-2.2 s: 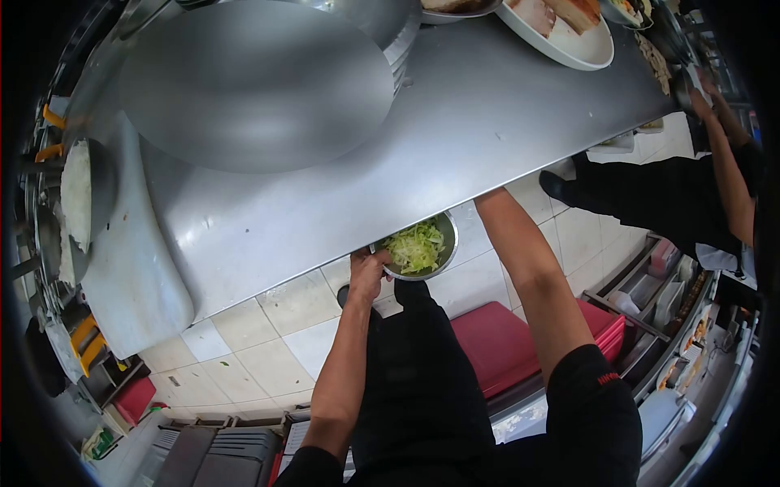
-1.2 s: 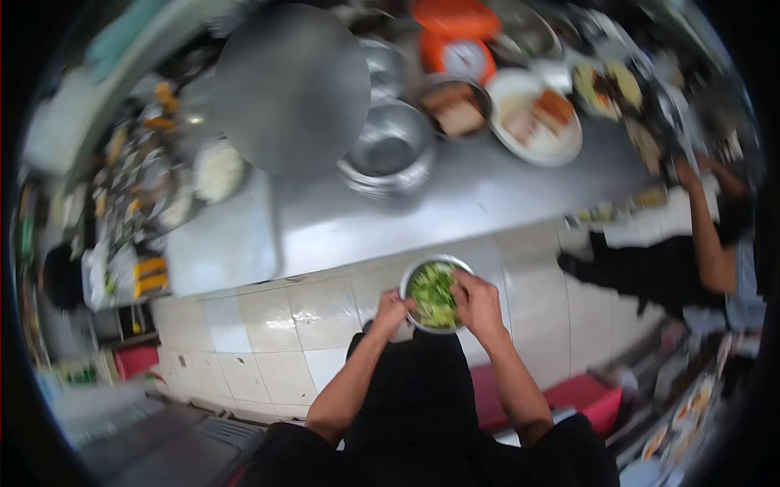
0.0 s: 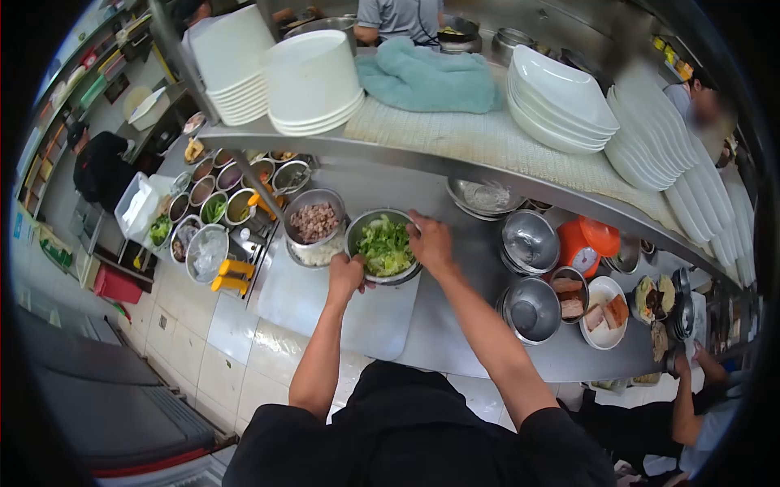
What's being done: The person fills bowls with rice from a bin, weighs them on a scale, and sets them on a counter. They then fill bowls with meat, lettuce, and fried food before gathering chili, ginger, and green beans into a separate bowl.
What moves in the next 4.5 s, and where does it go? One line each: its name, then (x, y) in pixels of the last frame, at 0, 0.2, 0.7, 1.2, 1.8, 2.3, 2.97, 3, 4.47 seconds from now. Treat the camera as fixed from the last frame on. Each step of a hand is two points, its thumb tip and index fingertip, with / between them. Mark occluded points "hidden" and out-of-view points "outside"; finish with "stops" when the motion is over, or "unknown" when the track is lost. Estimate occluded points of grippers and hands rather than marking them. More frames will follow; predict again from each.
left hand: (360, 252)/(364, 262) (360, 255)/(361, 265) (356, 268)/(357, 266) (544, 423)/(536, 420) (576, 401)/(567, 397) (592, 410)/(580, 418) (571, 454)/(566, 455) (568, 456)/(564, 458) (484, 479)/(478, 478)
right hand: (412, 228)/(411, 210) (410, 245)/(408, 224) (514, 330)/(513, 324) (569, 460)/(567, 459) (623, 398)/(621, 400) (627, 394)/(626, 393) (621, 391)/(619, 388) (620, 392)/(618, 389) (592, 407)/(592, 400)

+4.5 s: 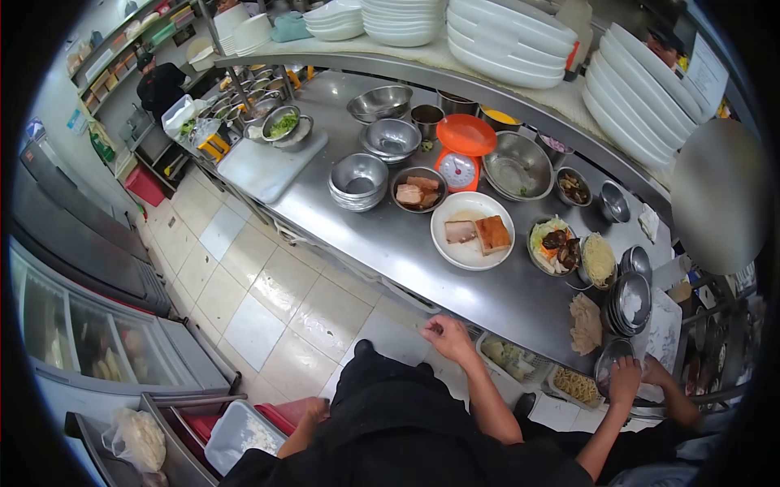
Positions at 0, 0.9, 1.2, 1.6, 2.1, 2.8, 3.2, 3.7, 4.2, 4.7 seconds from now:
perforated steel colander: hidden hidden hidden hidden (231, 80) (231, 80) (231, 80) (217, 80) (210, 108) (276, 148)
batch of fried food pieces: hidden hidden hidden hidden (227, 82) (227, 82) (229, 82) (216, 80) (208, 111) (276, 149)
left hand: (330, 403)/(327, 401) (297, 385)/(298, 389) (280, 376)/(284, 377) (217, 273)/(222, 274) (218, 123)/(221, 125) (217, 92)/(220, 95) (227, 88)/(228, 91) (201, 98)/(204, 93) (189, 110)/(195, 107) (250, 133)/(267, 127)
right hand: (425, 330)/(431, 325) (323, 223)/(326, 213) (330, 197)/(333, 188) (370, 166)/(373, 168) (332, 125)/(334, 123) (243, 107)/(245, 106) (234, 106)/(236, 108) (241, 110)/(243, 107) (268, 176)/(273, 177) (300, 267)/(305, 273)

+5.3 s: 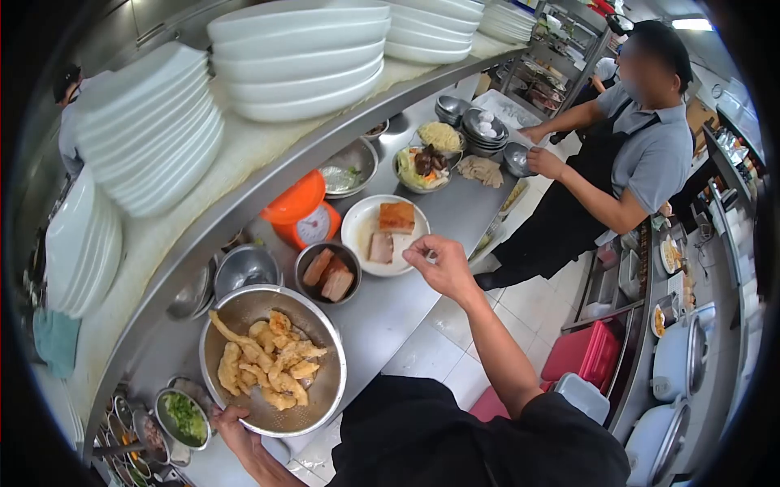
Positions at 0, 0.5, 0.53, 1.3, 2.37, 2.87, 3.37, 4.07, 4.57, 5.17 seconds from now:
perforated steel colander: (272, 360) (349, 283) (353, 281) (418, 228) (407, 280) (392, 307) (367, 321) (433, 211) (456, 200) (460, 189)
batch of fried food pieces: (268, 360) (343, 286) (347, 284) (413, 233) (402, 287) (388, 313) (364, 327) (427, 216) (453, 206) (454, 196)
small steel bowl: (452, 108) (452, 108) (452, 108) (452, 108) (452, 108) (452, 108) (452, 108) (452, 108) (453, 106) (484, 114)
left hand: (240, 407)/(228, 386) (319, 343)/(300, 324) (325, 341)/(304, 322) (397, 281)/(378, 273) (406, 347)/(380, 340) (395, 371)/(368, 362) (375, 385)/(346, 376) (435, 263)/(405, 253) (460, 250)/(440, 244) (454, 242)/(442, 232)
right hand: (410, 252)/(416, 252) (470, 181)/(469, 178) (471, 176)/(470, 173) (501, 122)/(500, 119) (398, 15)/(380, 4) (423, 23)/(408, 7) (488, 98)/(481, 96) (473, 99)/(473, 96) (467, 103)/(466, 95) (496, 106)/(492, 101)

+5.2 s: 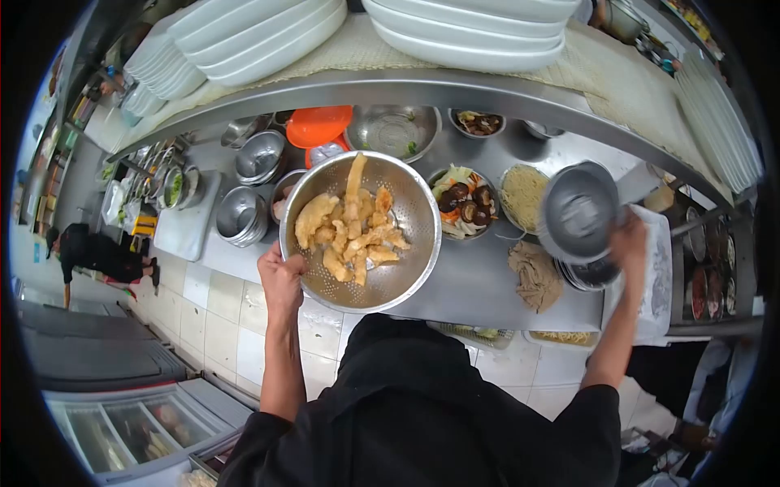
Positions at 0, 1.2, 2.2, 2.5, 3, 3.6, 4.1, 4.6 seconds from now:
perforated steel colander: (361, 231) (440, 239) (296, 239) (282, 249) (278, 257) (237, 258) (192, 216) (176, 176)
batch of fried food pieces: (350, 231) (459, 279) (512, 195) (491, 145) (479, 145) (497, 151) (487, 151) (487, 151)
small steel bowl: (580, 212) (454, 285) (510, 200) (492, 148) (482, 147) (498, 154) (484, 152) (484, 152)
left hand: (301, 260)/(304, 242) (379, 260)/(374, 270) (258, 287)/(253, 269) (251, 305)/(244, 288) (249, 318)/(242, 303) (224, 307)/(216, 294) (185, 251)/(182, 244) (162, 205)/(162, 201)
right hand: (609, 220)/(615, 211) (478, 296)/(484, 290) (536, 211)/(533, 209) (514, 145)/(511, 139) (500, 145)/(498, 141) (513, 164)/(513, 160) (463, 192)/(468, 179) (323, 226)/(331, 218)

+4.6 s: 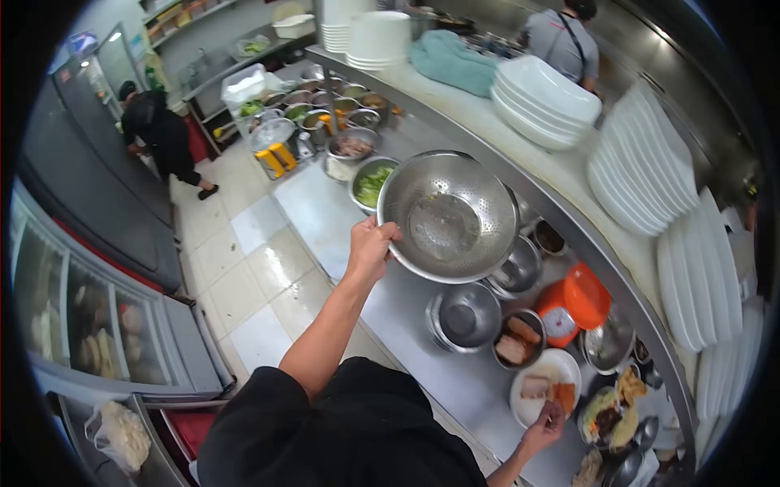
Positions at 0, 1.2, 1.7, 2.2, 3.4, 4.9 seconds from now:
perforated steel colander: (447, 217) (314, 64) stops
left hand: (393, 228)/(393, 218) (302, 67)/(305, 69) (282, 57)/(286, 61) (262, 105)/(277, 103) (477, 474)/(479, 462) (303, 258)/(305, 255)
right hand: (548, 401)/(554, 397) (389, 200)/(393, 199) (387, 222)/(394, 222) (410, 412)/(419, 415) outside (439, 284)/(453, 289)

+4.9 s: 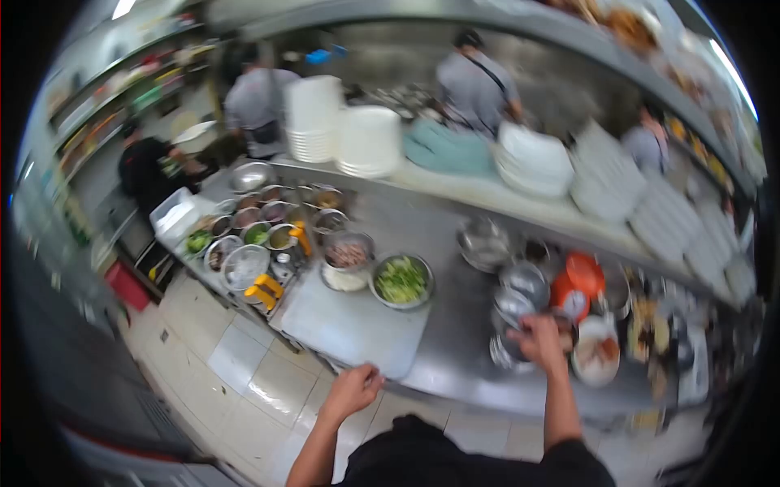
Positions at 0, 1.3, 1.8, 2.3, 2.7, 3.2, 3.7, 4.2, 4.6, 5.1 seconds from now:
small steel bowl: (524, 285) (506, 263) (310, 294) (358, 355) (376, 408) outside hidden hidden hidden hidden
left hand: (380, 377)/(376, 373) (299, 333)/(301, 333) (280, 299)/(288, 310) (332, 334)/(348, 331) (358, 384)/(369, 387) outside unknown
right hand: (513, 330)/(524, 327) (504, 270)/(510, 267) (306, 326)/(299, 314) (315, 372)/(329, 372) outside unknown

